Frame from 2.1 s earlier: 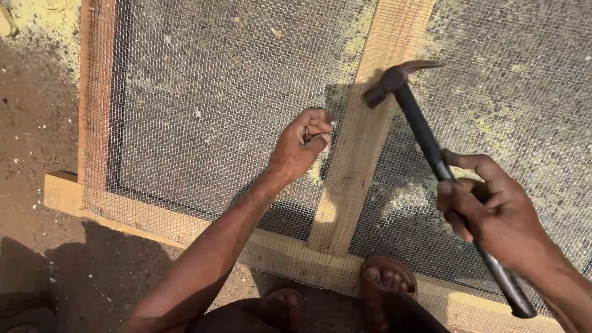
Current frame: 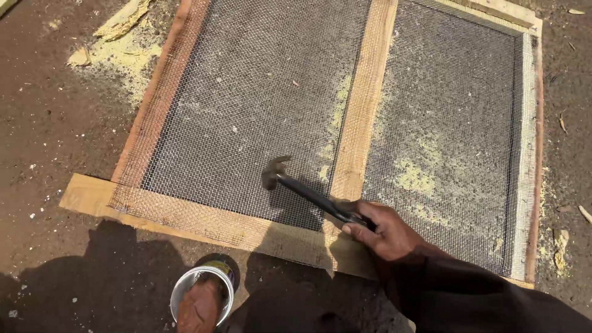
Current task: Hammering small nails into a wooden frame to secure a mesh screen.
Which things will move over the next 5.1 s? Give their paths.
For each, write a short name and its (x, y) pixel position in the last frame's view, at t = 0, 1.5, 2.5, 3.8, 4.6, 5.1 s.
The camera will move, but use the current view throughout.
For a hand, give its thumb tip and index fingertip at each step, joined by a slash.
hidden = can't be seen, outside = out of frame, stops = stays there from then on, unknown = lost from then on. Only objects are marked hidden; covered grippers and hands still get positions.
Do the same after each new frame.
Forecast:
claw hammer with black handle: (316, 199) (422, 168) (424, 110) (424, 114) (420, 116) (395, 133)
right hand: (348, 230)/(338, 209) (431, 192)/(429, 181) (427, 113)/(420, 108) (423, 118)/(418, 113) (425, 120)/(417, 117) (406, 152)/(404, 138)

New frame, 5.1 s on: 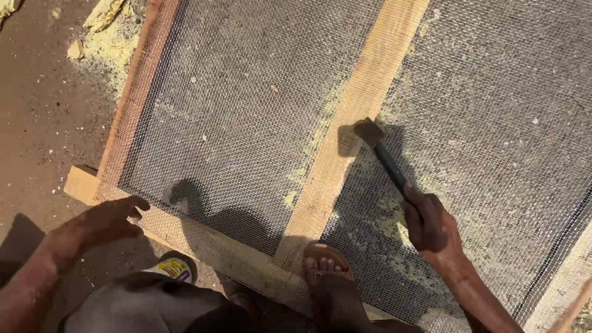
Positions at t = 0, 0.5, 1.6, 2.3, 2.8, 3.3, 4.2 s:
claw hammer with black handle: (396, 178) (382, 176) (417, 212) (510, 240) (391, 208) (361, 205) (357, 206)
white plastic tub of nails: (172, 271) (156, 297) (249, 160) (241, 159) stops
left hand: (140, 229)/(147, 207) (128, 292)/(124, 284) (225, 151)/(225, 140) (251, 166)/(248, 176) (247, 158)/(252, 162) (243, 160)/(254, 152) (250, 163)/(255, 166)
right hand: (403, 207)/(404, 189) (395, 205)/(396, 187) (412, 249)/(425, 229) (511, 298)/(530, 294) (385, 228)/(394, 207) (367, 231)/(369, 213) (355, 229)/(363, 212)

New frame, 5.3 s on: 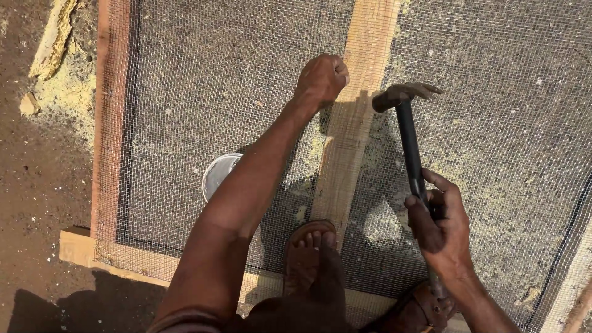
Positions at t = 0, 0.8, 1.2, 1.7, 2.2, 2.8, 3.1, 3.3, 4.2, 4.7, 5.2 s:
claw hammer with black handle: (416, 185) (411, 108) (404, 116) (415, 97) (427, 107) (411, 109) (417, 128) (408, 132) (419, 95) (410, 107) (407, 111)
left hand: (338, 77)/(338, 84) (331, 74)/(331, 83) (331, 105)/(322, 73) (337, 117)/(306, 79) (338, 121)/(298, 76) (336, 120)/(292, 72) (335, 118)/(292, 69) (334, 119)/(288, 72) (328, 123)/(280, 77) (327, 124)/(279, 80) (299, 129)/(269, 89)
right hand: (411, 201)/(424, 173) (408, 111)/(410, 88) (395, 125)/(398, 106) (404, 110)/(409, 86) (422, 105)/(419, 90) (418, 116)/(400, 99) (424, 135)/(412, 115) (414, 131)/(403, 116) (415, 120)/(412, 104) (410, 115)/(403, 98) (415, 122)/(405, 103)

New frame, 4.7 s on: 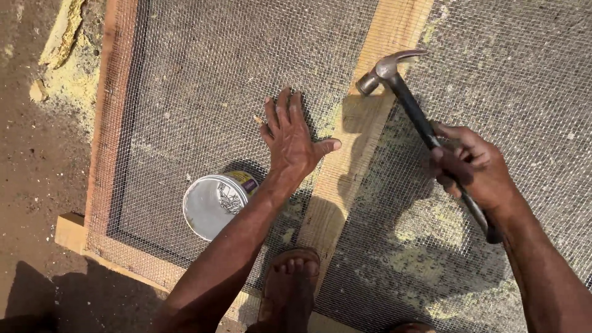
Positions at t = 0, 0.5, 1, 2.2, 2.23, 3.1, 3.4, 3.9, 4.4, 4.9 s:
claw hammer with black handle: (433, 143) (429, 150) (407, 194) (360, 196) (360, 195) (370, 189) (371, 188) (372, 188) (373, 191) (469, 176)
small metal nail: hidden hidden hidden (194, 194) (205, 184) hidden hidden hidden hidden hidden
left hand: (342, 146)/(298, 95) (311, 153)/(285, 109) (234, 231)/(231, 226) (212, 210)/(206, 217) (221, 199)/(212, 207) (379, 50)/(368, 60) (360, 50)/(359, 67) (379, 43)/(377, 49) (402, 34)/(403, 48) (410, 52)/(414, 58)
right hand: (432, 153)/(427, 132) (435, 164)/(428, 140) (410, 219)/(410, 196) (362, 229)/(370, 207) (362, 229)/(370, 206) (368, 223)/(378, 199) (370, 223)/(380, 198) (370, 223)/(381, 199) (373, 224)/(381, 202) (454, 200)/(481, 175)

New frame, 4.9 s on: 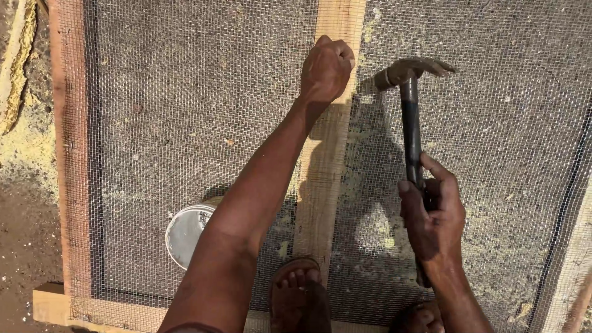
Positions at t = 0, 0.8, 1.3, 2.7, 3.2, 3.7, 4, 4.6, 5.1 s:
claw hammer with black handle: (413, 162) (440, 103) (431, 102) (427, 89) (444, 52) (450, 49) (455, 45) (446, 109) (406, 149)
left hand: (345, 63)/(349, 68) (346, 70)/(348, 75) (342, 74)/(347, 66) (318, 71)/(322, 56) (314, 72)/(319, 57) (314, 72)/(317, 58) (313, 71)/(317, 60) (315, 70)/(318, 55) (251, 182)/(256, 174)
right hand: (406, 186)/(423, 160) (427, 112)/(434, 85) (428, 113)/(434, 85) (420, 103)/(421, 82) (454, 67)/(443, 50) (459, 60)/(440, 39) (459, 66)/(442, 41) (429, 140)/(427, 109) (416, 169)/(419, 142)

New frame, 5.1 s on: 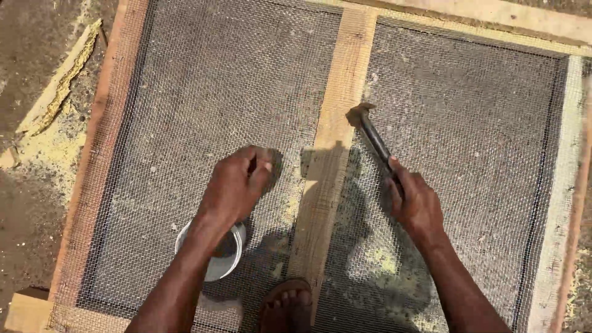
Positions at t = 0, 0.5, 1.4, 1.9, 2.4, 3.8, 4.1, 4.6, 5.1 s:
claw hammer with black handle: (387, 162) (382, 176) (405, 173) (411, 157) (435, 155) (410, 101) (401, 109) (409, 103) (412, 108)
left hand: (266, 164)/(268, 161) (234, 233)/(225, 232) (223, 222)/(228, 219) (322, 108)/(322, 111) (346, 94)/(346, 101) (338, 99)/(337, 98) (331, 102)/(331, 81) (336, 106)/(333, 87) (334, 108)/(332, 87)
right hand: (394, 179)/(396, 157) (388, 192)/(387, 172) (397, 176)/(378, 151) (408, 171)/(401, 153) (426, 163)/(429, 146) (402, 109)/(401, 94) (394, 114)/(392, 102) (400, 109)/(403, 97) (410, 99)/(408, 93)

